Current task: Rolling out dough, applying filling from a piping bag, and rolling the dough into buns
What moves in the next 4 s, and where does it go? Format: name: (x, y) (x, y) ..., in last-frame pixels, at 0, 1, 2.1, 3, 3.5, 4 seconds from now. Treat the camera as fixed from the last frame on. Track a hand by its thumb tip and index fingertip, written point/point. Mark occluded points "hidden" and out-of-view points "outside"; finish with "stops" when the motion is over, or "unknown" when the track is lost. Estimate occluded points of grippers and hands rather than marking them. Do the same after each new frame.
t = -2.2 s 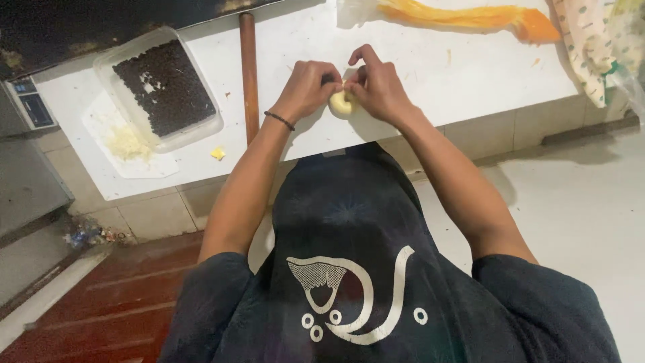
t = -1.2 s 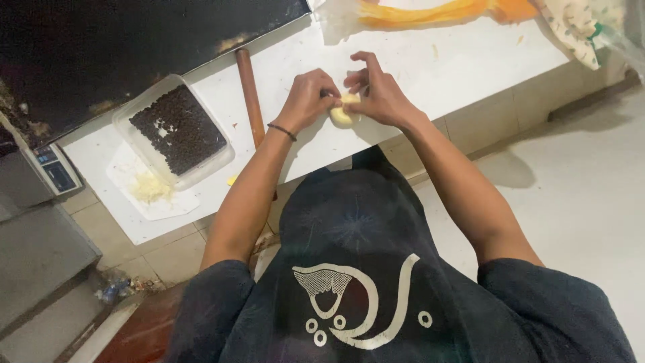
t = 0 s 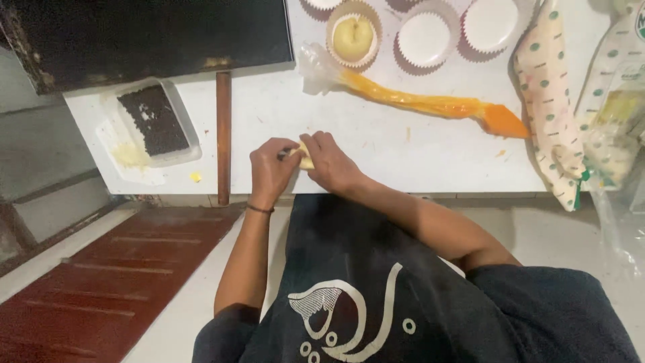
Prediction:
ring-shaped dough bun: (304, 156) (425, 30) (434, 44) stops
piece of yellow dough: hidden hidden outside (432, 152) (311, 156) (314, 147)
left hand: (302, 153)/(298, 146) (406, 14)/(412, 12) (385, 145)/(398, 136) (454, 180)/(445, 134) (330, 168)/(301, 126) (236, 181)/(206, 159)
right hand: (311, 168)/(304, 137) (449, 26)/(448, 24) outside outside (461, 154)/(480, 141) (275, 196)/(284, 149)

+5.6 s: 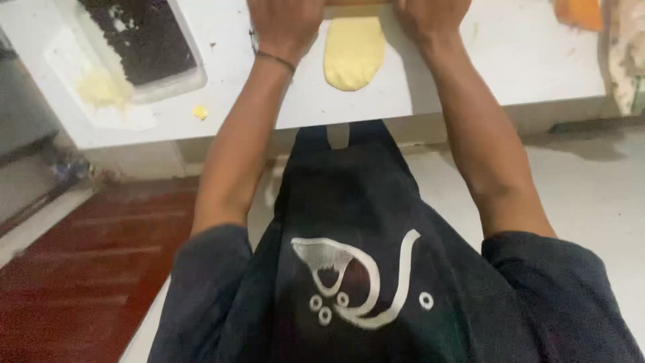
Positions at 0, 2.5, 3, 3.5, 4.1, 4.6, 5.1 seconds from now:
piece of yellow dough: (354, 50) (354, 50) (354, 50) (353, 70) (375, 94) (345, 36) (342, 64)
wooden rolling pin: (358, 2) hidden (293, 80) (241, 78) stops

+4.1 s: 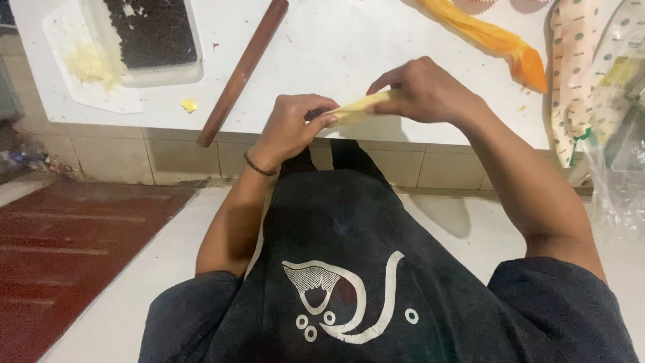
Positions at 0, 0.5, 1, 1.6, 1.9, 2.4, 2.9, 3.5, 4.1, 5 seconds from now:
piece of yellow dough: (358, 107) (338, 51) (331, 81) (331, 88) stops
left hand: (336, 115)/(338, 108) (300, 62)/(308, 61) (299, 104)/(299, 108) (290, 109)/(288, 115) (286, 109)/(290, 111) (288, 143)/(295, 125) (327, 146)/(338, 124) (320, 146)/(324, 124) (298, 150)/(304, 128) (300, 74)/(299, 45)
right hand: (371, 116)/(371, 94) (375, 54)/(377, 60) (360, 111)/(357, 110) (373, 122)/(367, 122) (373, 121)/(366, 115) (360, 151)/(358, 131) (336, 156)/(334, 130) (327, 159)/(324, 132) (320, 164)/(315, 136) (358, 97)/(359, 82)

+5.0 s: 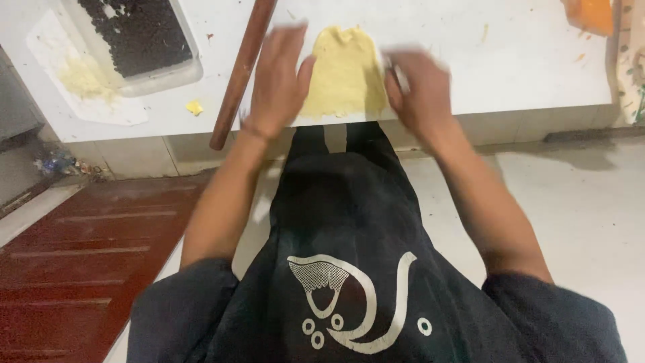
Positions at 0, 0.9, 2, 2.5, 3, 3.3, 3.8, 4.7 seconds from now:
orange piping bag: (589, 14) (589, 14) (589, 14) (589, 14) outside (550, 43) (524, 111) (321, 91)
left hand: (316, 60)/(311, 27) (303, 25)/(299, 35) (316, 136)/(316, 97) (316, 116)/(305, 78) (349, 45)/(344, 17) outside outside (411, 242)/(395, 247)
right hand: (383, 77)/(384, 60) (377, 20)/(374, 6) (380, 138)/(380, 94) (382, 124)/(388, 82) (542, 1)/outside (506, 45)/(526, 32) (496, 9)/(449, 39) (384, 37)/(351, 60)

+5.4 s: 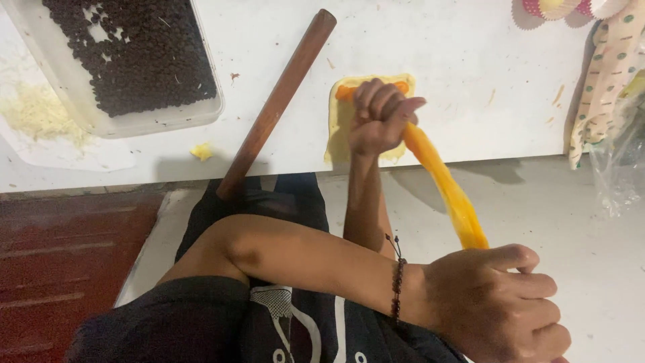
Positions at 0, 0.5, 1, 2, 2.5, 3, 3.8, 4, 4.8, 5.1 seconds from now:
piece of yellow dough: (353, 121) (353, 121) (353, 121) (367, 121) (364, 117) (370, 123) (368, 129) (368, 128) (366, 130) (367, 135)
orange piping bag: (445, 182) (481, 182) (565, 124) outside stops
left hand: (572, 349)/(519, 335) (583, 356)/(531, 332) (571, 100)/(561, 70) (353, 86)/(350, 97) (341, 75)/(342, 83) (356, 127)/(349, 128) (340, 115)/(338, 118) (342, 115)/(342, 111) (347, 143)/(353, 130) (350, 147)/(350, 136)
right hand: (419, 99)/(383, 123) (479, 101)/(442, 119) (543, 103)/(561, 94) (401, 84)/(405, 99) (416, 71)/(401, 75) (411, 124)/(404, 120) (419, 108)/(416, 105) (418, 105)/(414, 102) (401, 137)/(402, 129) (404, 147)/(408, 130)

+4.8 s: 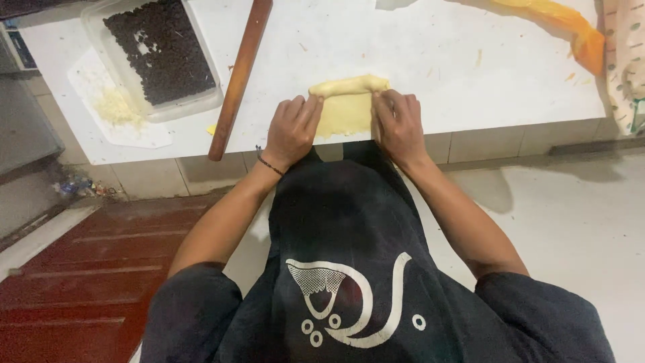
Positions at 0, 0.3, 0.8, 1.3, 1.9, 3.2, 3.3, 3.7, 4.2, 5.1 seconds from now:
piece of yellow dough: (347, 104) (346, 107) (348, 100) (352, 112) (349, 111) (357, 139) (360, 132) (350, 106) (353, 121) (353, 90)
left hand: (317, 110)/(322, 99) (315, 111)/(319, 104) (315, 93)/(309, 79) (315, 97)/(316, 103) (324, 113)/(317, 102) (324, 146)/(323, 147) (324, 133)/(323, 134) (352, 116)/(346, 95) (328, 120)/(329, 102) (326, 99)/(320, 82)
right hand: (374, 104)/(374, 96) (375, 113)/(380, 97) (377, 95)/(385, 71) (379, 93)/(384, 95) (386, 97)/(381, 92) (387, 142)/(387, 140) (393, 129)/(394, 121) (360, 116)/(361, 102) (387, 116)/(383, 95) (375, 103)/(381, 83)

